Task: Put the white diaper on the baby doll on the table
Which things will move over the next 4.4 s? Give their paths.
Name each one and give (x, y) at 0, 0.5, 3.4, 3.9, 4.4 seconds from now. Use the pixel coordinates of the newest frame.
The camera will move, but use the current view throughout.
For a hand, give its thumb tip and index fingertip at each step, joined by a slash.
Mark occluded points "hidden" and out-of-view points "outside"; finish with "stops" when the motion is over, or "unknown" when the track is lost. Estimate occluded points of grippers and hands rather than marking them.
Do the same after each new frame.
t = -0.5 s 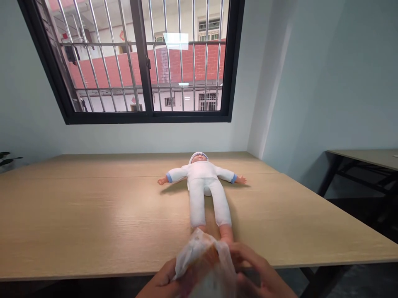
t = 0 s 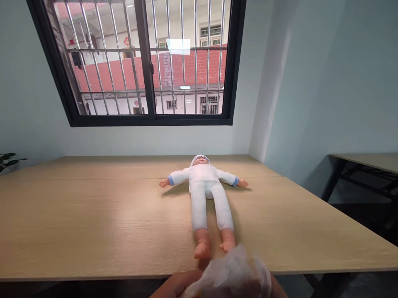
white diaper: (221, 268) (233, 265) (236, 272) (293, 229) (259, 224)

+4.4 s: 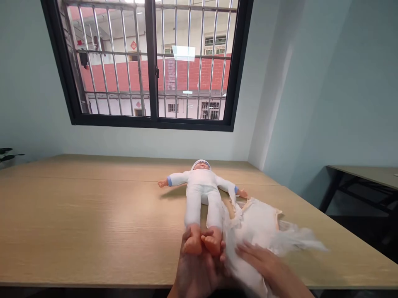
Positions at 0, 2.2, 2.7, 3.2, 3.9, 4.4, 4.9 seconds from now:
white diaper: (258, 233) hidden (212, 207) (211, 208) (209, 211) stops
left hand: (196, 226)/(214, 234) (204, 211)/(226, 216) (211, 217)/(232, 219) (206, 226)/(227, 227) (206, 229)/(226, 231) (211, 232)/(226, 232) (212, 233)/(225, 232)

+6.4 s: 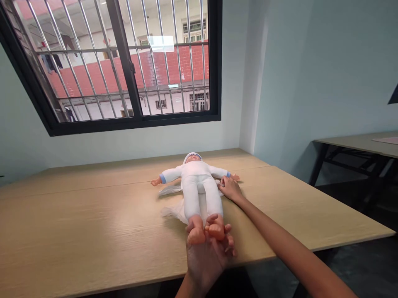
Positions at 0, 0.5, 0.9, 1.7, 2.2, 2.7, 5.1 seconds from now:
left hand: (205, 223)/(217, 220) (204, 223)/(216, 220) (203, 222)/(216, 220) (203, 221)/(216, 220) (199, 219)/(217, 220) (201, 220)/(217, 220) (202, 232)/(205, 233)
right hand: (219, 184)/(221, 185) (221, 177)/(223, 181) (228, 178)/(226, 181) (220, 187)/(217, 185) (223, 187)/(222, 190) (218, 189)/(213, 183) (210, 223)/(192, 220)

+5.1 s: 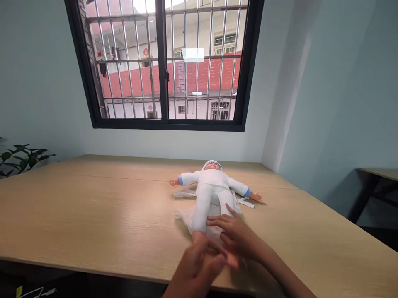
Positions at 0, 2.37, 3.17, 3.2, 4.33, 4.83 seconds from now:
white diaper: (214, 215) (219, 187) (217, 188) stops
right hand: (225, 237)/(206, 229) (231, 183)/(227, 182) (231, 183)/(233, 188) (231, 183)/(233, 187) (230, 186)/(232, 191) (231, 187)/(233, 193)

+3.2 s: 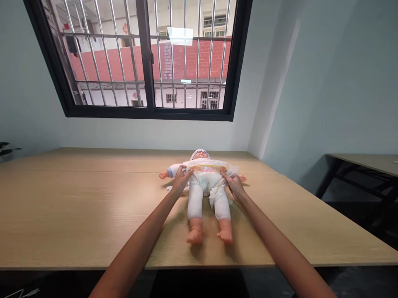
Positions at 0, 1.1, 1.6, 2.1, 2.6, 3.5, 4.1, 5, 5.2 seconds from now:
left hand: (194, 171)/(188, 170) (193, 173)/(186, 168) (192, 174)/(187, 171) (221, 183)/(224, 182) (222, 186)/(223, 185) (225, 181)/(225, 183) (225, 181)/(224, 184) (223, 173)/(223, 173) (227, 178)/(225, 175)
right hand: (220, 172)/(222, 175) (219, 174)/(221, 179) (220, 176)/(222, 181) (228, 192)/(228, 185) (230, 185)/(227, 182) (233, 176)/(235, 171) (233, 178)/(236, 172) (230, 171)/(232, 167) (228, 172)/(230, 168)

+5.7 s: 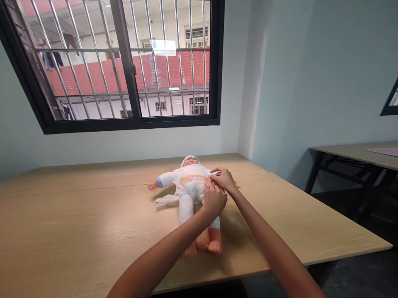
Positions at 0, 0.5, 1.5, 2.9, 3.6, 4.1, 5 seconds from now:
left hand: (222, 192)/(218, 187) (223, 193)/(219, 188) (224, 199)/(221, 184) (219, 190)/(213, 180) (218, 191)/(215, 182) (219, 192)/(212, 187) (216, 193)/(212, 191)
right hand: (210, 178)/(210, 173) (206, 167)/(207, 170) (219, 177)/(218, 183) (217, 179)/(216, 183) (217, 179)/(216, 183) (208, 173)/(211, 175) (203, 174)/(207, 176)

